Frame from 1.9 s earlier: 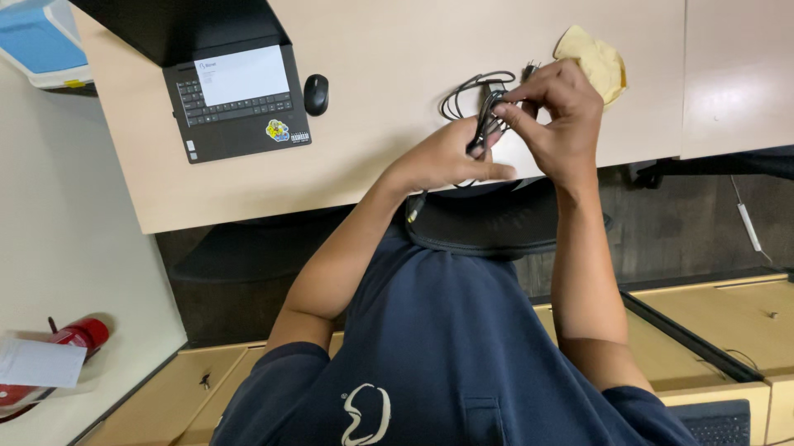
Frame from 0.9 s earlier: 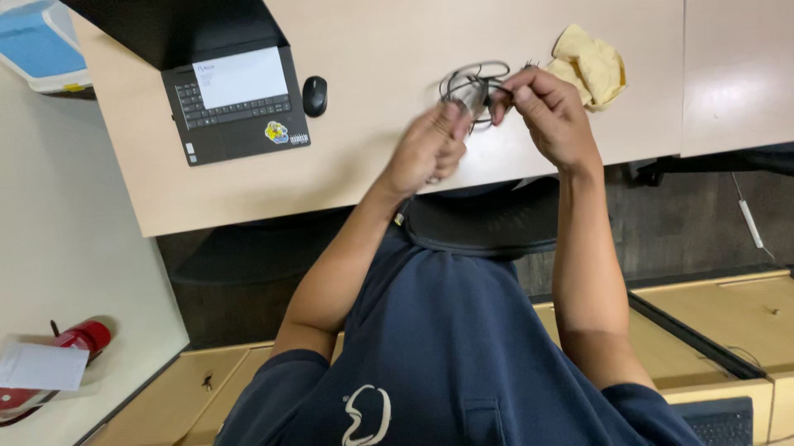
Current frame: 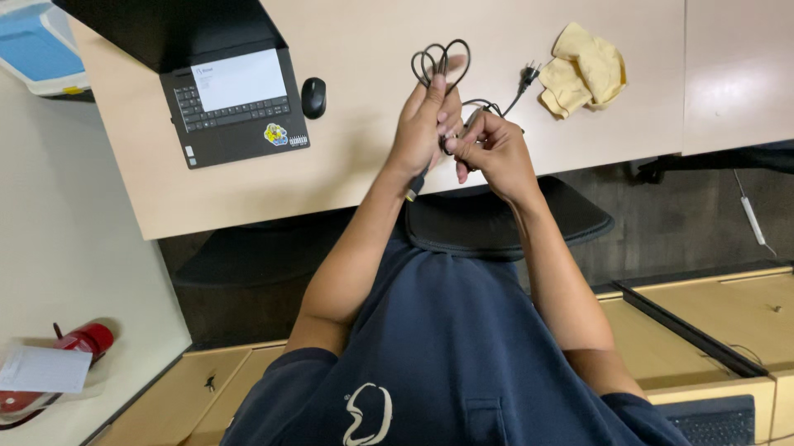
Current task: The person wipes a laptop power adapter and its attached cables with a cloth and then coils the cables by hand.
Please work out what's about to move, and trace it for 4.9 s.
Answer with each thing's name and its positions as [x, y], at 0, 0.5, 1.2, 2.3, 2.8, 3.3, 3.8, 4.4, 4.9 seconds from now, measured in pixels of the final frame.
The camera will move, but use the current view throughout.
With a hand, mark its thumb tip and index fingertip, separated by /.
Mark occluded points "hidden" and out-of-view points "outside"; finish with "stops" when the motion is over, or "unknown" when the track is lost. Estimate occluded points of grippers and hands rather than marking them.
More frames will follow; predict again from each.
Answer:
black laptop power adapter with cables: [462, 114] [471, 122] [478, 147] [438, 134] [441, 122] [437, 124] [469, 126] [457, 153] [444, 118]
left hand: [437, 77]/[465, 68] [451, 79]/[460, 108] [481, 146]/[466, 147] [375, 57]/[388, 94] [384, 62]/[396, 94] [349, 48]/[369, 80] [474, 138]/[465, 162] [420, 131]/[413, 163] [434, 88]/[448, 115]
right hand: [450, 141]/[469, 146] [457, 161]/[471, 169] [498, 128]/[496, 125] [477, 144]/[464, 140] [471, 144]/[471, 133] [481, 132]/[482, 123] [499, 106]/[492, 92] [585, 54]/[565, 85] [462, 156]/[466, 129]

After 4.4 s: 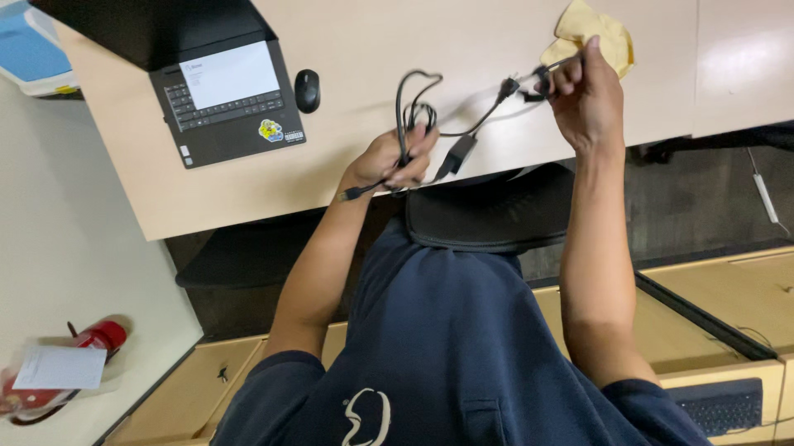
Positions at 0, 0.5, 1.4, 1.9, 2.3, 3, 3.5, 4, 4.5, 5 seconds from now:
black laptop power adapter with cables: [457, 144] [441, 108] [458, 88] [470, 100] [466, 114] [487, 106] [477, 104] [457, 123] [434, 137] [432, 140]
left hand: [418, 122]/[411, 155] [430, 77]/[445, 104] [477, 74]/[498, 60] [489, 95]/[505, 102] [476, 107]/[493, 74] [422, 162]/[426, 163] [393, 104]/[394, 72] [494, 78]/[514, 79] [510, 84]/[519, 72] [503, 88]/[512, 50]
right hand: [590, 34]/[570, 68] [461, 146]/[465, 118] [481, 118]/[482, 96] [470, 126]/[476, 108] [474, 141]/[469, 141] [581, 72]/[567, 111] [588, 82]/[572, 122] [541, 105]/[530, 136] [489, 122]/[492, 94] [496, 112]/[500, 85]

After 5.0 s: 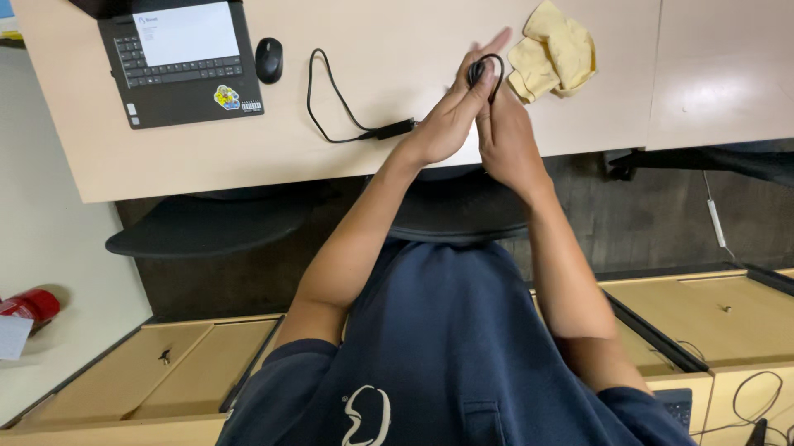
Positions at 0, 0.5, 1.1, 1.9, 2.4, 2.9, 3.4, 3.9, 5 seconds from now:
black laptop power adapter with cables: [416, 124] [467, 132] [477, 123] [472, 113] [473, 121] [480, 98] [489, 86] [507, 93] [517, 91]
left hand: [489, 75]/[500, 39] [516, 56]/[514, 60] [475, 138]/[475, 142] [459, 106]/[460, 116] [480, 82]/[479, 84] [467, 97]/[474, 87] [487, 82]/[487, 71] [506, 72]/[512, 68] [473, 78]/[484, 67]
right hand: [482, 99]/[487, 72] [490, 105]/[492, 110] [589, 16]/[584, 67] [527, 56]/[532, 91] [485, 80]/[493, 110] [508, 65]/[507, 86] [521, 54]/[512, 83] [537, 44]/[506, 64] [568, 38]/[540, 64]

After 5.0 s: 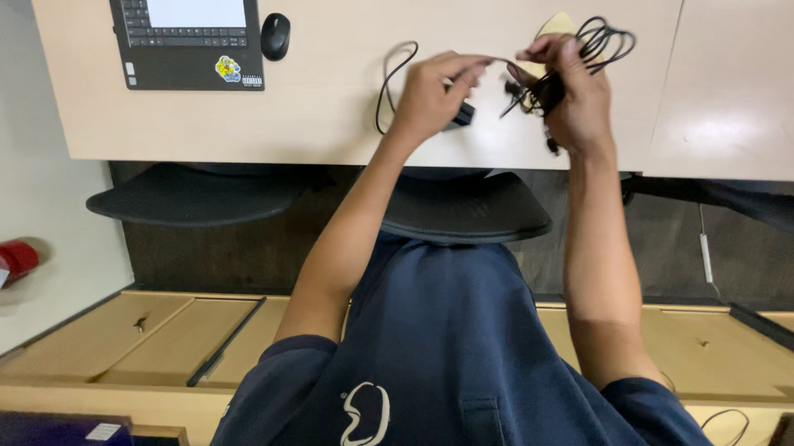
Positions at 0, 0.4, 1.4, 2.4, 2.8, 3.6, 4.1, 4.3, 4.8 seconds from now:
black laptop power adapter with cables: [521, 92] [505, 72] [515, 93] [503, 104] [506, 102] [474, 121] [480, 112] [482, 109] [488, 112]
left hand: [480, 74]/[492, 64] [449, 25]/[461, 29] [523, 43]/[532, 25] [524, 51]/[522, 45] [516, 60]/[532, 30] outside/[486, 40] outside/[486, 45] [502, 11]/[530, 8] [499, 49]/[528, 59]
right hand: [579, 43]/[548, 66] [607, 30]/[583, 69] [549, 31]/[533, 45] [518, 62]/[523, 58] [495, 79]/[501, 80] [469, 101]/[465, 103] [466, 108]/[479, 110] [452, 110]/[483, 119] [467, 112]/[475, 116]

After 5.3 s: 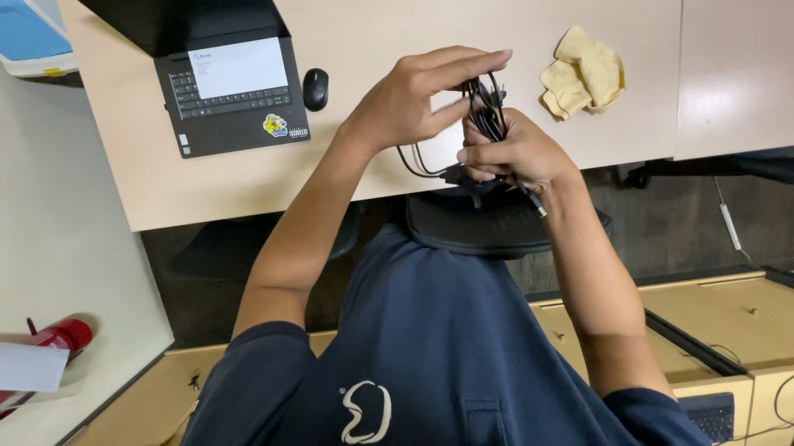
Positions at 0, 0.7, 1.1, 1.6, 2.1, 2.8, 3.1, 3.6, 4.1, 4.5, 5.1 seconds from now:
black laptop power adapter with cables: [481, 134] [479, 129] [475, 129] [477, 130] [479, 119] [515, 112] [516, 101] [505, 104] [504, 105] [504, 110] [489, 115]
left hand: [464, 102]/[505, 59] [475, 79]/[499, 24] [496, 38]/[500, 62] [516, 43]/[535, 9] [504, 85]/[522, 44] [498, 140]/[499, 128] [525, 146]/[513, 138] [496, 71]/[488, 84] [467, 78]/[472, 73] [428, 62]/[442, 46] [512, 127]/[506, 110]
right hand: [463, 155]/[495, 142] [467, 105]/[485, 136] [465, 108]/[474, 127] [490, 82]/[482, 87] [488, 88]/[482, 112] [552, 54]/[535, 89] [540, 57]/[518, 84] [528, 73]/[502, 101] [491, 94]/[502, 100] [513, 92]/[505, 99] [481, 129]/[481, 134]

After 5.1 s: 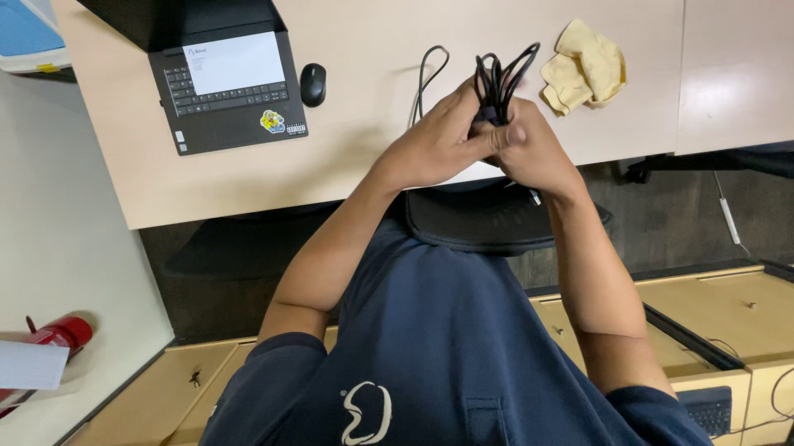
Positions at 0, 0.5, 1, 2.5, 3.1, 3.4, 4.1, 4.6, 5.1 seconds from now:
black laptop power adapter with cables: [490, 111] [472, 99] [472, 112] [500, 188] [501, 149] [491, 141] [484, 152] [458, 186] [469, 164]
left hand: [514, 124]/[507, 107] [479, 71]/[499, 53] [487, 80]/[484, 77] [491, 132]/[475, 129] [472, 174]/[492, 164] [468, 165]/[469, 154] [476, 137]/[473, 135] [471, 174]/[482, 167] [475, 122]/[460, 127]
right hand: [482, 126]/[482, 131] [464, 121]/[472, 102] [477, 111]/[482, 77] [463, 164]/[490, 179] [506, 149]/[502, 159] [490, 131]/[491, 150] [509, 150]/[514, 182] [464, 186]/[495, 214] [461, 170]/[457, 174]

